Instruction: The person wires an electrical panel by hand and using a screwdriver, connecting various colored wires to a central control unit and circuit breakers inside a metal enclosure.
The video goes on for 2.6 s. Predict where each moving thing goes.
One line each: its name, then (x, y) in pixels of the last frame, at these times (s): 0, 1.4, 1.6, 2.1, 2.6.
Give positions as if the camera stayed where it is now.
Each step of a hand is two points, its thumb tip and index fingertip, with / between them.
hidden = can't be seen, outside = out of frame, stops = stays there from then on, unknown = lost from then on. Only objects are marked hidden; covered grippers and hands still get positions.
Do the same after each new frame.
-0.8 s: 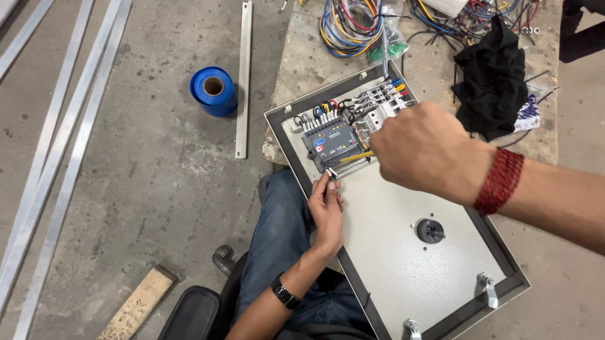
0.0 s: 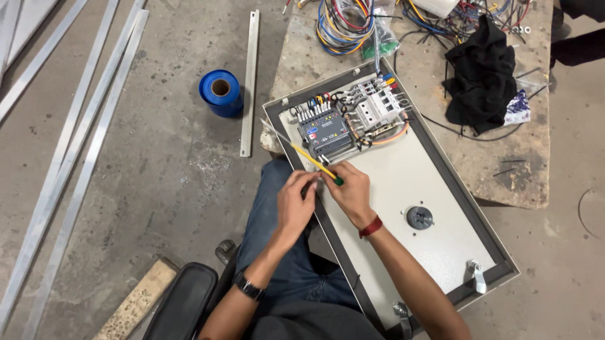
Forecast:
yellow screwdriver with green handle: (304, 154) (329, 144) (328, 143) (352, 137) (370, 112)
left hand: (314, 183)/(317, 173) (323, 168)/(320, 170) (321, 169)/(317, 169) (317, 183)/(318, 179) (323, 204)/(325, 202)
right hand: (321, 174)/(325, 167) (330, 172)/(331, 169) (329, 169)/(330, 167) (344, 167)/(342, 168) (354, 143)/(362, 147)

